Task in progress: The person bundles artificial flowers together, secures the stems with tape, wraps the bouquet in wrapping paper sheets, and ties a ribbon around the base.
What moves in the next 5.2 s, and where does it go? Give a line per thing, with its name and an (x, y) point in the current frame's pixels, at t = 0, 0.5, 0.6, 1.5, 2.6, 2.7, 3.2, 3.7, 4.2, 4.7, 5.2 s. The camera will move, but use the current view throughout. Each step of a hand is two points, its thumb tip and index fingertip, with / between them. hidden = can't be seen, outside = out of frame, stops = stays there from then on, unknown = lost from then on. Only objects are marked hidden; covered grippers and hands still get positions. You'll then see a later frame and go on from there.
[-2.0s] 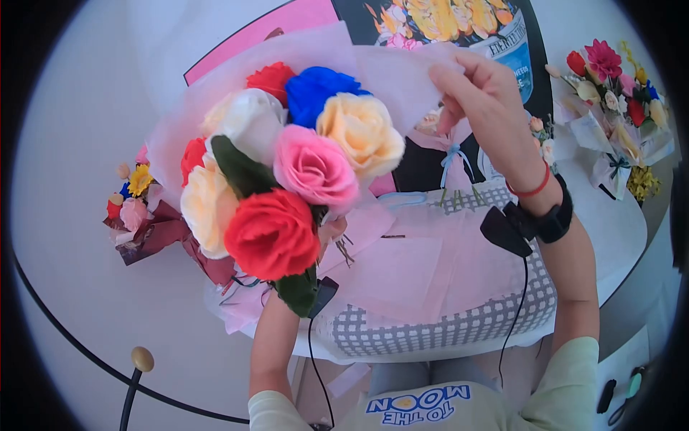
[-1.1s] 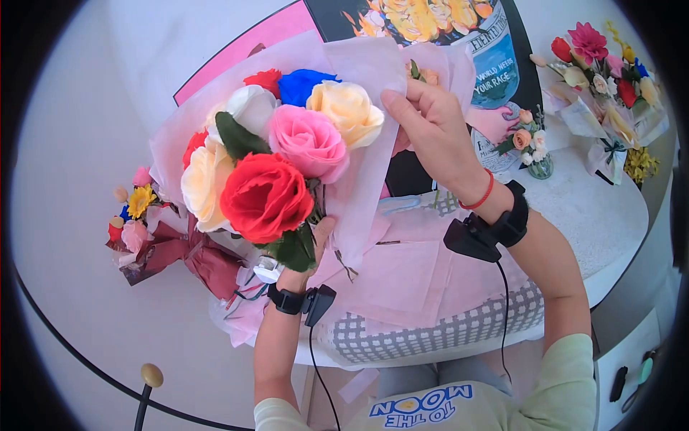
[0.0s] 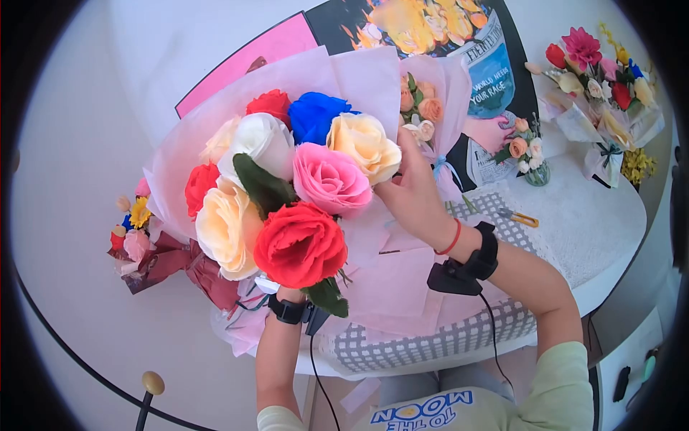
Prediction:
bouquet of multicolored artificial roses: (293, 192) (282, 186) (278, 186) (277, 187) (280, 190) (280, 192) (282, 200) (296, 211) (319, 195) (324, 181) (270, 149)
pale pink wrapping paper sheet: (307, 75) (300, 73) (296, 73) (306, 74) (283, 80) (278, 80) (276, 84) (283, 92) (270, 93) (258, 97) (228, 78)
left hand: (327, 239)/(309, 207) (331, 230)/(310, 203) (327, 232)/(313, 207) (325, 233)/(317, 214) (324, 230)/(322, 210) (318, 233)/(317, 215) (305, 240)/(312, 238) (306, 258)/(307, 254) (328, 244)/(327, 237) (342, 240)/(332, 222) (338, 199)/(342, 189)
right hand: (363, 169)/(368, 139) (374, 195)/(385, 163) (382, 218)/(385, 185) (350, 226)/(350, 225) (349, 237)/(357, 229) (345, 241)/(352, 236) (338, 248)/(346, 242) (362, 229)/(360, 224) (395, 84)/(399, 92) (422, 78)/(421, 85) (337, 228)/(337, 184)

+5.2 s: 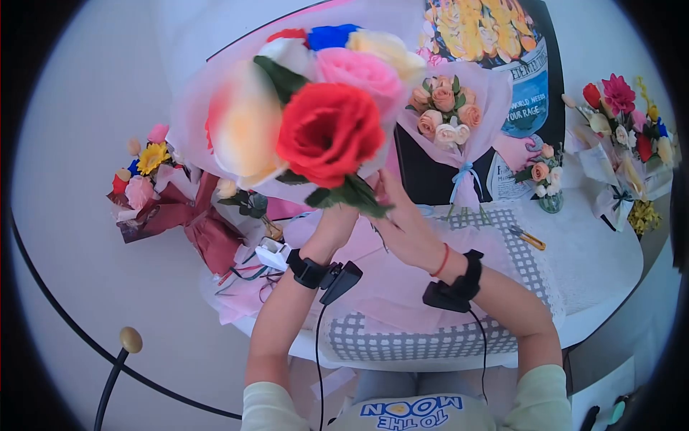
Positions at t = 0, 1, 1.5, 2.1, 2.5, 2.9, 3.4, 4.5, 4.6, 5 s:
bouquet of multicolored artificial roses: (310, 116) (266, 144) (267, 150) (285, 138) (299, 136) (309, 137) (333, 131) (367, 136) (369, 135) (374, 135)
pale pink wrapping paper sheet: (285, 34) (320, 119) (325, 119) (342, 119) (267, 99) (267, 90) (274, 81) (303, 75) (301, 78) (297, 92)
left hand: (370, 180)/(374, 172) (341, 175)/(367, 176) (348, 182)/(355, 193) (363, 177)/(368, 175) (370, 186)/(378, 181) (358, 206)/(372, 199) (365, 199)/(382, 209) (300, 209)/(298, 189) (285, 204)/(286, 185) (247, 189)/(241, 171)
right hand: (367, 208)/(375, 165) (366, 207)/(363, 202) (367, 228)/(363, 209) (362, 217)/(373, 171) (369, 213)/(367, 193) (371, 213)/(375, 196) (364, 220)/(368, 217) (400, 211)/(396, 202) (400, 206)/(398, 202) (411, 202)/(411, 202)

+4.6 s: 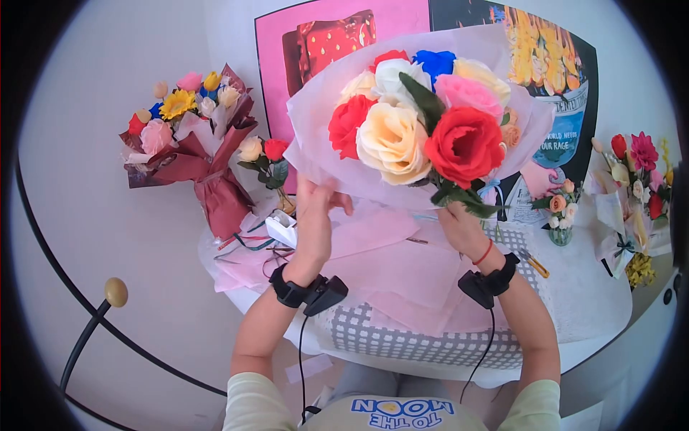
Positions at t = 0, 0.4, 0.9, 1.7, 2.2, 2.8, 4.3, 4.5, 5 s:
bouquet of multicolored artificial roses: (420, 129) (425, 131) (428, 135) (406, 195) (371, 234) (388, 233) (477, 153) (476, 151) (448, 133)
pale pink wrapping paper sheet: (371, 56) (366, 68) (363, 72) (329, 148) (335, 144) (345, 143) (400, 111) (398, 118) (352, 127)
left hand: (329, 177)/(331, 159) (291, 152)/(287, 132) (309, 171)/(301, 155) (342, 104)/(339, 73) (417, 110)/(436, 106) (391, 97)/(397, 94) (372, 153)/(369, 133) (388, 176)/(385, 150) (432, 215)/(434, 200)
right hand: (436, 205)/(433, 201) (447, 204)/(445, 204) (454, 210)/(446, 194) (454, 228)/(448, 212) (449, 246)/(442, 233) (454, 245)/(448, 231) (498, 219)/(493, 207) (504, 216)/(496, 198) (484, 210)/(477, 195)

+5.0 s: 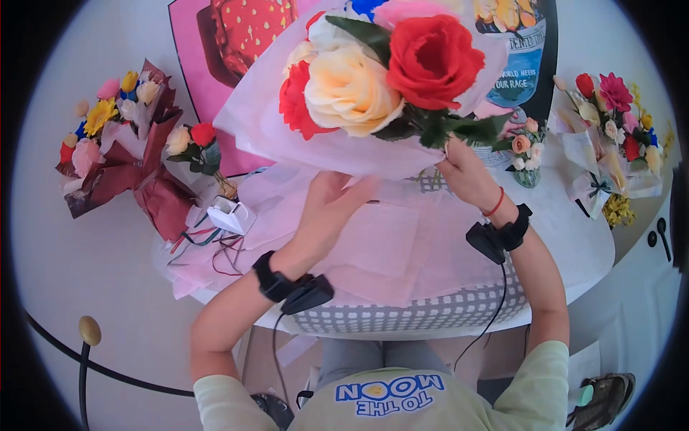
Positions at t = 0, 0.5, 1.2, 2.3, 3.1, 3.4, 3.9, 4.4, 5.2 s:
bouquet of multicolored artificial roses: (382, 78) (372, 64) (384, 63) (393, 72) (402, 95) (467, 67) (501, 77) (493, 76) (480, 85)
pale pink wrapping paper sheet: (269, 92) (266, 108) (266, 120) (279, 88) (279, 113) (351, 101) (399, 109) (397, 108) (381, 123)
pale pink wrapping paper sheet: (285, 199) (285, 199) (285, 199) (285, 199) (285, 199) (285, 199) (285, 199) (267, 180) (263, 162)
left hand: (369, 176)/(372, 157) (391, 157)/(394, 161) (386, 157)/(384, 156) (303, 134)/(285, 110) (243, 152)/(242, 141) (300, 188)/(308, 182) (268, 259)/(278, 244) (259, 243)/(265, 223) (232, 185)/(229, 185)
right hand: (437, 159)/(425, 143) (412, 161)/(402, 129) (401, 157)/(397, 131) (410, 156)/(413, 153) (424, 166)/(428, 166) (454, 148)/(464, 154) (490, 156)/(493, 141) (485, 156)/(488, 134) (479, 163)/(485, 132)

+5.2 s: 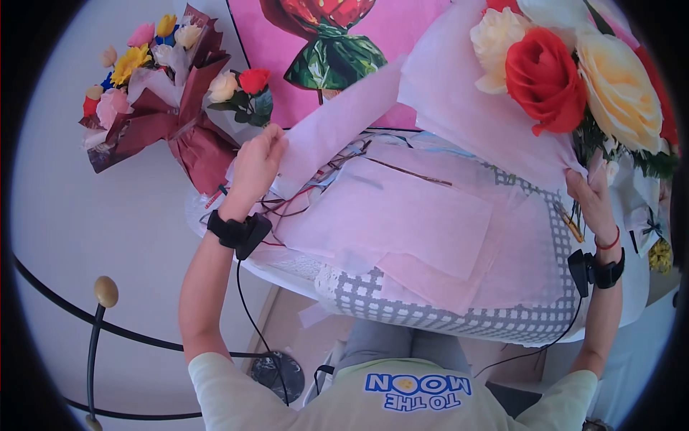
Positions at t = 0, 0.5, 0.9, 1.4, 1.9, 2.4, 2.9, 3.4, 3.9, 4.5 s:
bouquet of multicolored artificial roses: (581, 86) (585, 80) (588, 77) (605, 78) (615, 75) (611, 90) (603, 100) (574, 88) (442, 114) (433, 173)
pale pink wrapping paper sheet: (468, 97) (471, 88) (480, 82) (507, 74) (529, 91) (528, 104) (505, 103) (470, 106) (395, 187) (413, 232)
pale pink wrapping paper sheet: (339, 124) (350, 114) (374, 164) (439, 199) (486, 223) (472, 252) (475, 231) (417, 221) (398, 252) (371, 264)
left hand: (283, 141)/(280, 141) (270, 90)/(276, 95) (278, 71)/(288, 76) (381, 118)/(387, 112) (510, 266)/(513, 232) (420, 205)/(410, 174) (397, 182)/(402, 175) (332, 186)/(337, 174) (371, 254)/(383, 246) (407, 299)/(422, 269)
right hand: (567, 172)/(577, 139) (570, 167)/(577, 176) (575, 166)/(584, 185) (580, 160)/(590, 185) (584, 173)/(591, 191) (586, 180)/(593, 200) (580, 183)/(589, 203) (563, 184)/(573, 204) (490, 213)/(510, 228) (480, 239)/(499, 245)

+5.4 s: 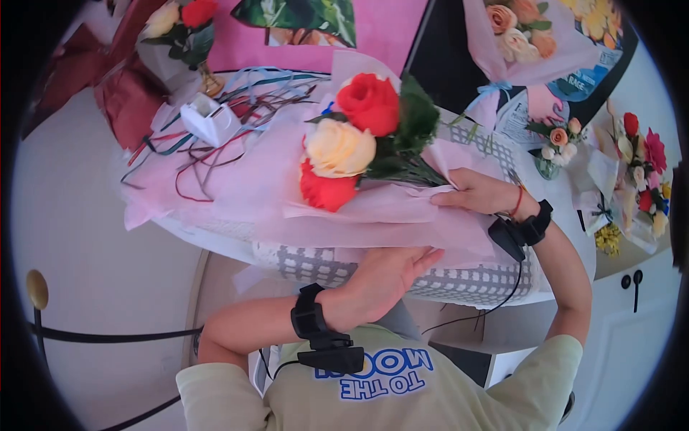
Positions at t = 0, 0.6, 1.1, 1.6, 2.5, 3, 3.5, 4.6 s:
bouquet of multicolored artificial roses: (364, 140) (357, 147) (371, 81) (331, 65) (286, 66) (297, 65) (366, 63) (425, 27)
pale pink wrapping paper sheet: (361, 205) (394, 86) outside outside outside outside outside outside
pale pink wrapping paper sheet: (371, 228) (340, 221) (344, 183) (312, 187) (159, 116) (159, 102) (190, 98) (294, 102)
left hand: (423, 241)/(436, 226) (439, 208)/(444, 197) (455, 194)/(458, 182) (438, 172)/(441, 159) (408, 149)/(413, 132) (413, 137)/(411, 112) (416, 167)/(417, 144) (217, 64)/(213, 50)
right hand: (434, 202)/(445, 207) (444, 222)/(429, 203) (450, 222)/(424, 180) (450, 234)/(414, 155) (470, 143)/(471, 123) (414, 165)/(417, 112) (418, 177)/(402, 108) (454, 132)/(457, 109)

